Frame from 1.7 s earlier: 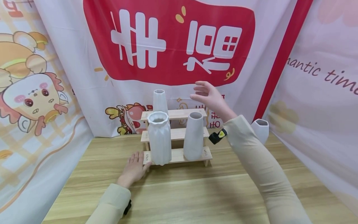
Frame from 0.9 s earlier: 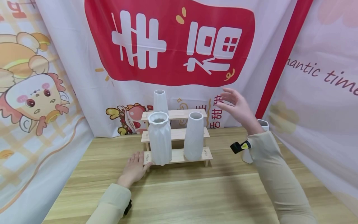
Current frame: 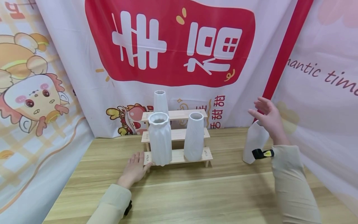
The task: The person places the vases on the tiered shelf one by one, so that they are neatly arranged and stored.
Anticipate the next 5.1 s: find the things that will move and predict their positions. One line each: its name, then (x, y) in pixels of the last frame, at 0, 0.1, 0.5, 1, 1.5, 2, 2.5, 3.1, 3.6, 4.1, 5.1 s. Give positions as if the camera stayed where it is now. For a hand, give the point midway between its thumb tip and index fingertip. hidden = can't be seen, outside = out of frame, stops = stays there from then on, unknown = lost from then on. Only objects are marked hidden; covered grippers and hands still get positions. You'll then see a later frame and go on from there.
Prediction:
white faceted vase with pentagonal mouth: (255, 142) (255, 142) (255, 142) (255, 142) (256, 142) (255, 142) (256, 142) (252, 135) (246, 126) (232, 117) (213, 108)
right hand: (250, 103) (252, 104) (260, 111) (261, 119) (258, 125) (257, 126) (256, 126) (251, 119) (245, 110) (231, 102) (210, 92)

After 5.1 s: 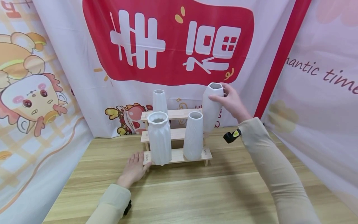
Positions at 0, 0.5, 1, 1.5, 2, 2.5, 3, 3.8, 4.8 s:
white faceted vase with pentagonal mouth: (212, 107) (203, 107) (194, 108) (189, 110) stops
right hand: (209, 91) (200, 92) (191, 93) (186, 95) (185, 95) (184, 95) (184, 96) (185, 95) (195, 98)

